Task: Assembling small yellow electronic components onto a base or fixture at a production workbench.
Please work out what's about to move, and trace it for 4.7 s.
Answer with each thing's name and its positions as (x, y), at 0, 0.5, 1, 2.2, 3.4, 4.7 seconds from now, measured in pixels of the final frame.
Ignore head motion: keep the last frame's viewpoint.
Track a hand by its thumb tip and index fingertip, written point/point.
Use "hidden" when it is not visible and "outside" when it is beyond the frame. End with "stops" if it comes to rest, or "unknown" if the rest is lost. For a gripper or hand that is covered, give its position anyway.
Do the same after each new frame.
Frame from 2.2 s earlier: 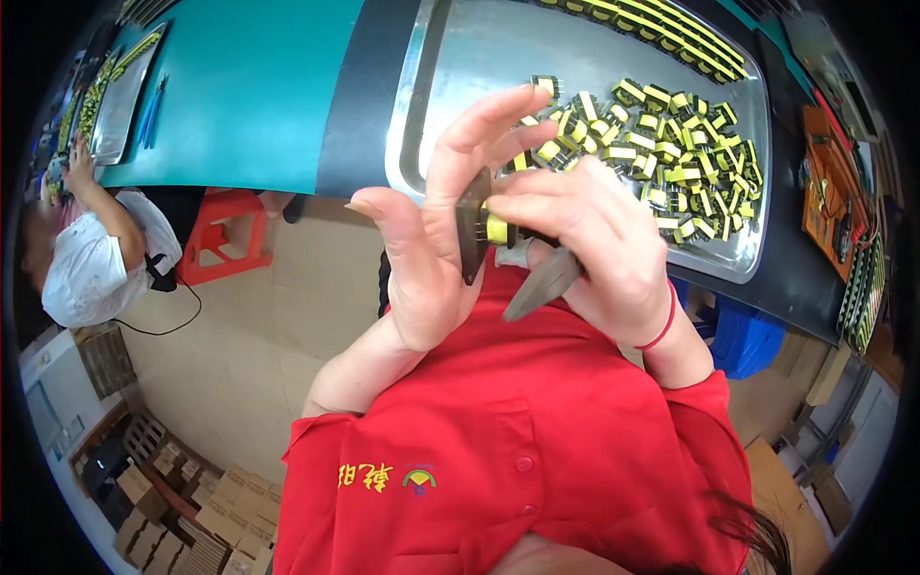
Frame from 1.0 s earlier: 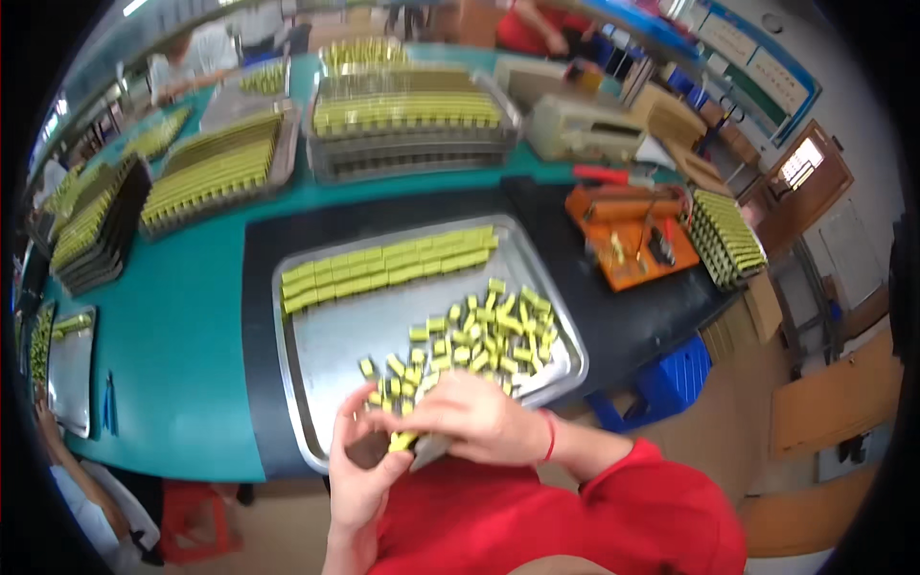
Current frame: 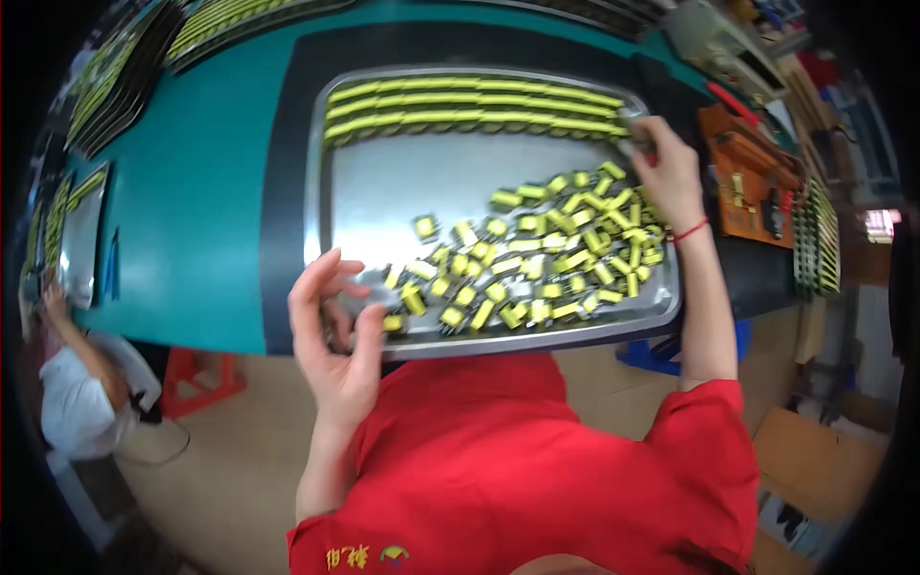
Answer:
red-handled flat-nose pliers: (641, 139) (675, 140) (584, 335) (448, 325) (474, 329) (508, 341)
dark flat rectangular plate: (335, 328) (360, 264) (342, 301) (343, 369) (363, 375) (342, 390)
small yellow and black transformer: (425, 226) (425, 226) (357, 256) (366, 338) (391, 368) (428, 391)
left hand: (370, 304)/(331, 251) (392, 246)/(406, 205) (344, 244)/(367, 218) (376, 345)/(371, 297) (370, 358)/(392, 333) (272, 362)/(345, 276)
right hand: (633, 146)/(635, 123) (673, 152)/(667, 125) (579, 310)/(559, 291) (472, 316)/(436, 290) (487, 305)/(452, 288) (445, 413)/(441, 356)

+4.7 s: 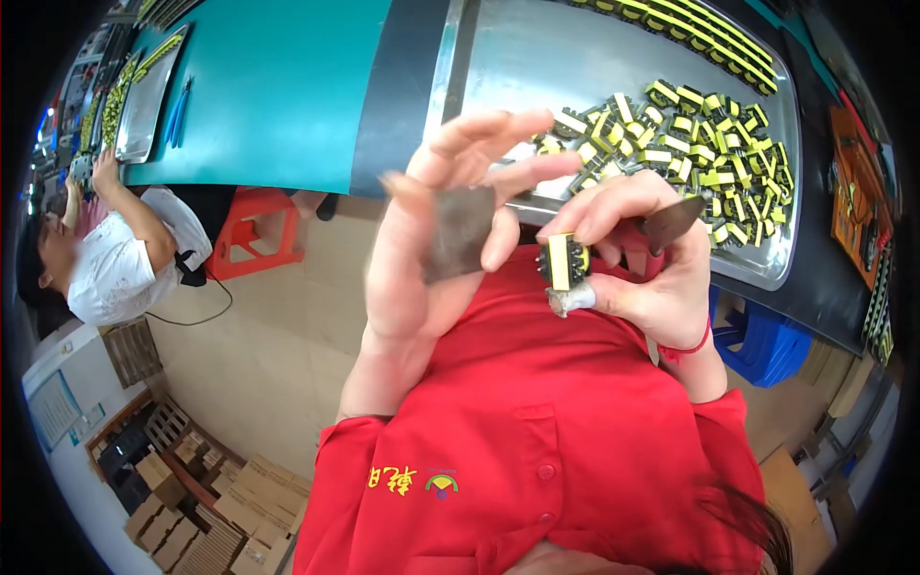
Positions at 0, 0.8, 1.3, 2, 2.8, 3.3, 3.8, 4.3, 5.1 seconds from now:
red-handled flat-nose pliers: (664, 230) (630, 246) (593, 257) (586, 211) (617, 234) (580, 237) (650, 248) (599, 100) (497, 11)
dark flat rectangular plate: (459, 233) (491, 251) (487, 244) (474, 231) (514, 232) (517, 229) (520, 226) (447, 182) (470, 197)
small yellow and black transformer: (562, 262) (542, 251) (525, 245) (513, 225) (547, 229) (562, 217) (580, 201) (538, 104) (495, 2)
left hand: (376, 175)/(495, 100) (337, 183)/(546, 96) (323, 232)/(559, 105) (288, 242)/(507, 92) (412, 220)/(561, 112) (510, 195)/(560, 161) (568, 224)/(573, 172) (502, 175)/(476, 112) (498, 163)/(487, 134)
right hand: (566, 298)/(584, 226) (559, 264)/(565, 224) (537, 259)/(542, 218) (535, 239)/(526, 197) (568, 246)/(559, 210) (546, 251)/(539, 219) (601, 224)/(605, 178) (578, 128)/(549, 81) (519, 18)/outside

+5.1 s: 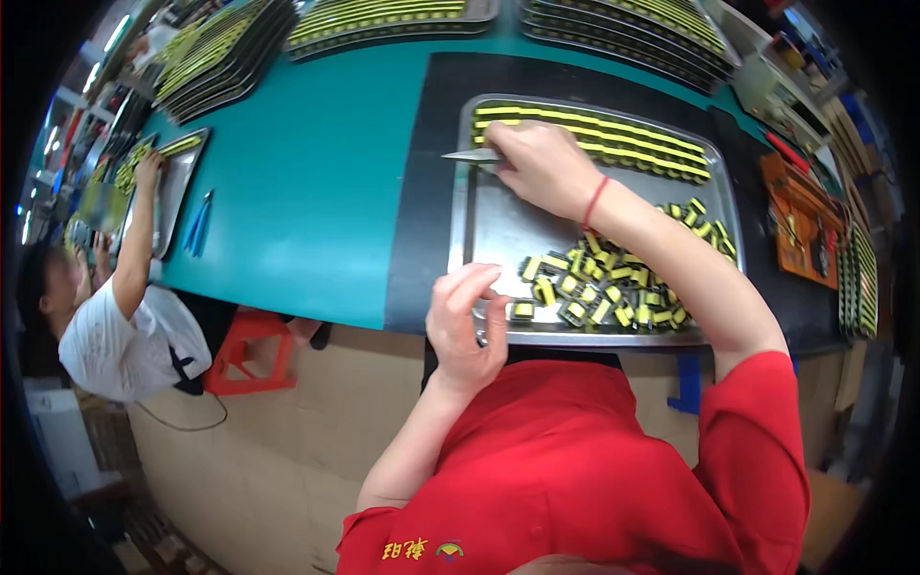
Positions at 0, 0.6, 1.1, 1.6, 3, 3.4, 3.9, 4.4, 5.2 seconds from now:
red-handled flat-nose pliers: (486, 157) (665, 187) (620, 267) (575, 298) (572, 321) (577, 320) (571, 300) (617, 314) (582, 321)
dark flat rectangular plate: (480, 319) (464, 305) (450, 292) (483, 329) (487, 325) (490, 325) (494, 325) (498, 324) hidden
small yellow and black transformer: (530, 267) (530, 267) (491, 255) (519, 292) (522, 320) (527, 328) (524, 309) (535, 315) (526, 329)
left hand: (498, 290)/(492, 268) (494, 267)/(510, 238) (484, 265)/(492, 222) (516, 307)/(517, 262) (505, 311)/(524, 301) (512, 309)/(534, 309) (508, 302)/(527, 286) (539, 330)/(537, 282) (507, 314)/(526, 306)
right hand: (503, 162)/(498, 143) (632, 180)/(607, 171) (637, 265)/(607, 241) (593, 284)/(569, 255) (589, 300)/(569, 273) (595, 296)/(574, 272) (591, 285)/(569, 268) (624, 310)/(595, 282) (604, 304)/(574, 276)

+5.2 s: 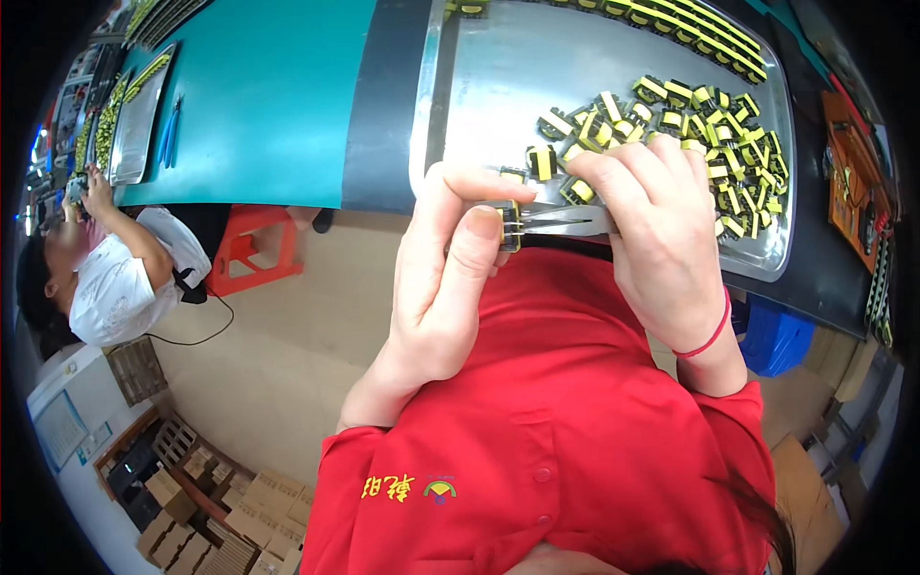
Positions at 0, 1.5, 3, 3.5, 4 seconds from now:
red-handled flat-nose pliers: (592, 220) (644, 216) (626, 224) (628, 220) (597, 288)
dark flat rectangular plate: hidden (474, 246) (463, 244) (453, 254) (440, 266)
small yellow and black transformer: (507, 227) (537, 231) (522, 238) (522, 234) (508, 252)
left hand: (481, 205)/(513, 193) (525, 250)/(567, 189) (284, 227)/(470, 81) unknown
right hand: (624, 202)/(586, 160) (571, 253)/(546, 177) (542, 260)/(529, 210) (537, 255)/(532, 201) (542, 258)/(523, 219)

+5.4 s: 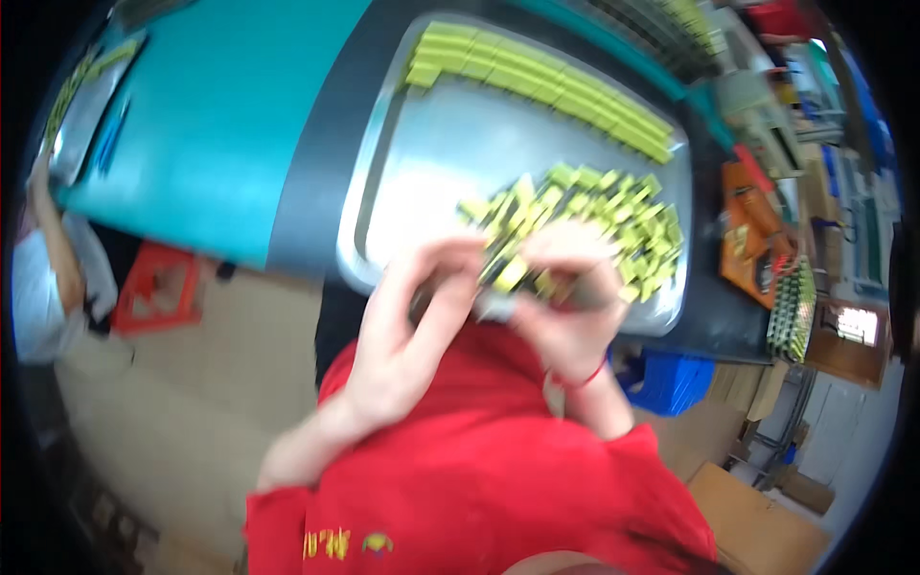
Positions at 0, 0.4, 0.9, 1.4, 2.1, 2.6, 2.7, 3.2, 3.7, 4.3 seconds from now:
red-handled flat-nose pliers: (586, 290) (524, 316) (571, 178) (483, 97) (562, 87) hidden hidden (843, 374) (853, 377) (659, 237)
dark flat rectangular plate: (427, 296) (411, 296) (362, 379) (441, 541) hidden hidden hidden (356, 96) (354, 87) hidden
small yellow and black transformer: (507, 273) (470, 282) (504, 159) (448, 96) (441, 91) stops
left hand: (457, 286)/(471, 251) (463, 305)/(450, 257) (448, 379)/(465, 328) outside (410, 99)/(405, 68) (410, 106)/(410, 78) (403, 109)/(399, 76) (384, 93)/(379, 55) (377, 76)/(375, 48) (424, 211)/(455, 183)
right hand: (489, 294)/(522, 259) (479, 301)/(494, 261) (529, 184)/(523, 140) (474, 98)/(473, 73) (548, 97)/(534, 83) unknown

